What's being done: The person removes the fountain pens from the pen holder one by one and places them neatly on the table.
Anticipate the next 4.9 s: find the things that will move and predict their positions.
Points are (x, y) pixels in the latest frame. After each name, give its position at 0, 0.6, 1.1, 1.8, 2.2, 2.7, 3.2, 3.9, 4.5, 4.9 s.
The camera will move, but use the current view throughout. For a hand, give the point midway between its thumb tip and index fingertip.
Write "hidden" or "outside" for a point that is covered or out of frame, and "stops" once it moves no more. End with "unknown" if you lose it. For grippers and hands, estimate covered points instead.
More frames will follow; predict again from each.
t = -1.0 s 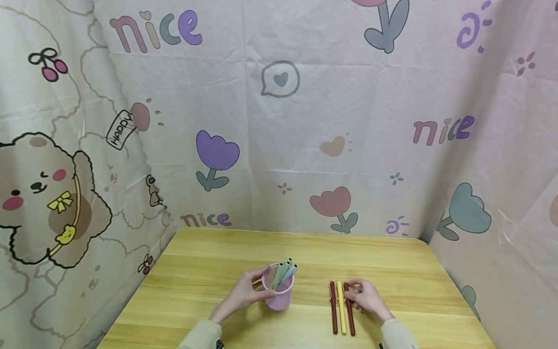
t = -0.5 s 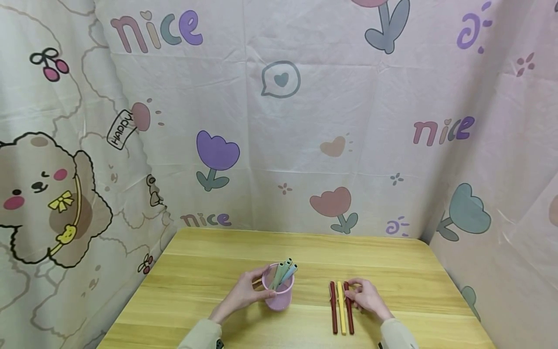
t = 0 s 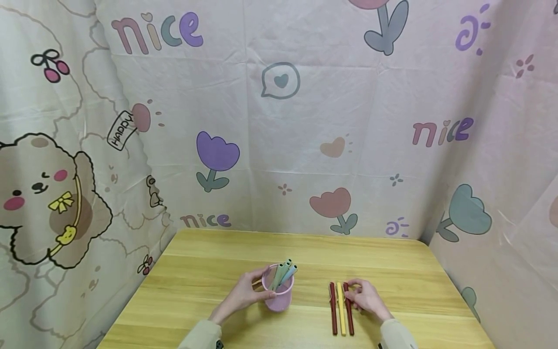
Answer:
light blue fountain pen: (288, 276) (288, 276) (288, 276) (288, 276) (288, 276) (288, 276) (288, 276) (288, 277) (293, 270) (300, 265)
right hand: (343, 294) (342, 294) (343, 293) (334, 283) (324, 274) (305, 274) (290, 273) (286, 276) (293, 268) (302, 260)

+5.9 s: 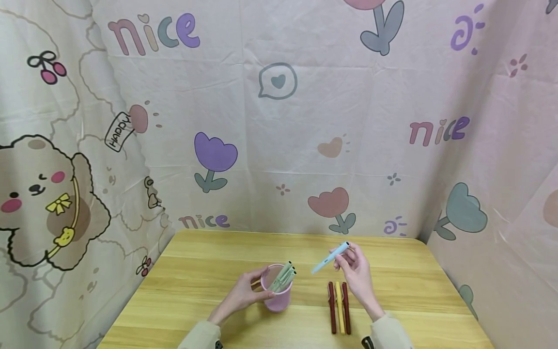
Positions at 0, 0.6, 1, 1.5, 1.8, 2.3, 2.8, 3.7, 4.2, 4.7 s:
light blue fountain pen: (330, 258) (348, 272) (354, 279) (358, 290) (359, 295) (360, 299) (358, 302) (358, 308) stops
right hand: (333, 253) (342, 261) (345, 269) (348, 279) (349, 284) (353, 283) (350, 285) (347, 294) stops

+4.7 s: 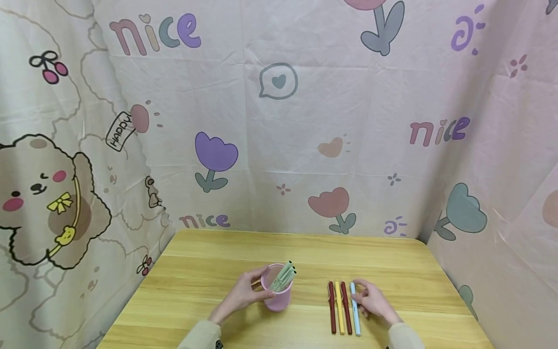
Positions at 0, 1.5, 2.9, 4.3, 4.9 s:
right hand: (349, 293) (346, 293) (345, 287) (302, 278) (290, 277)

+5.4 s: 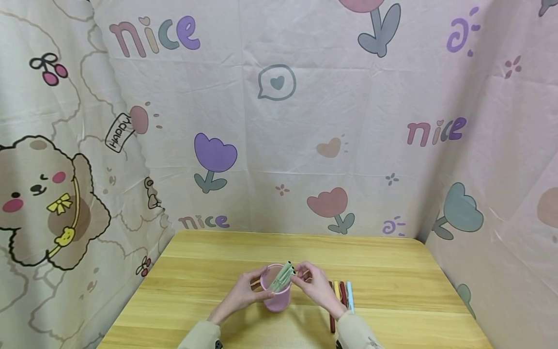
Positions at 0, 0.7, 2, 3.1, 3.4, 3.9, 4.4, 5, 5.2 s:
pale green fountain pen: (285, 282) (285, 282) (288, 280) (305, 273) (313, 269) (333, 268) (345, 271) (361, 277) (363, 281)
right hand: (287, 279) (286, 279) (291, 275) (316, 266) (326, 262) (349, 260) (352, 269) (364, 273) (366, 275)

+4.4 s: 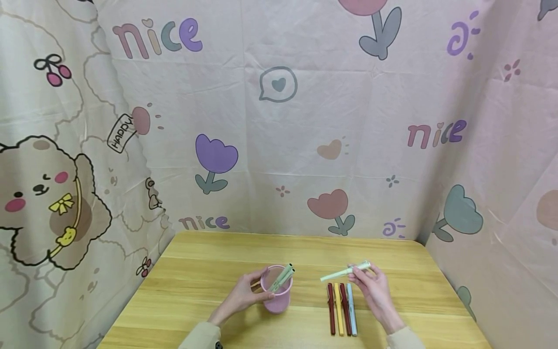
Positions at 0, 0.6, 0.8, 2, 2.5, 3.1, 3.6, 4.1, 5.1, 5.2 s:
pale green fountain pen: (345, 272) (357, 278) (358, 281) (358, 307) stops
right hand: (353, 270) (364, 274) (366, 276) (355, 296) stops

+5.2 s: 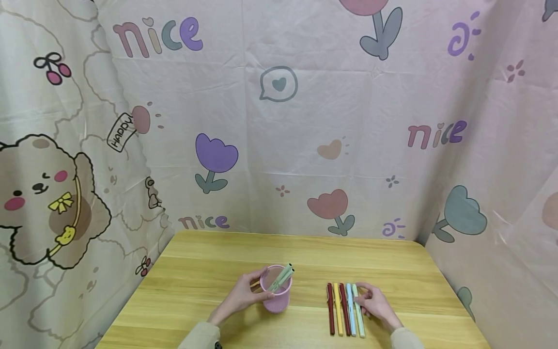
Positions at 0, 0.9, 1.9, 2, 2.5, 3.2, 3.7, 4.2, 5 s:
right hand: (352, 297) (352, 287) (324, 280) (321, 280) (303, 278) (291, 276) (288, 276) stops

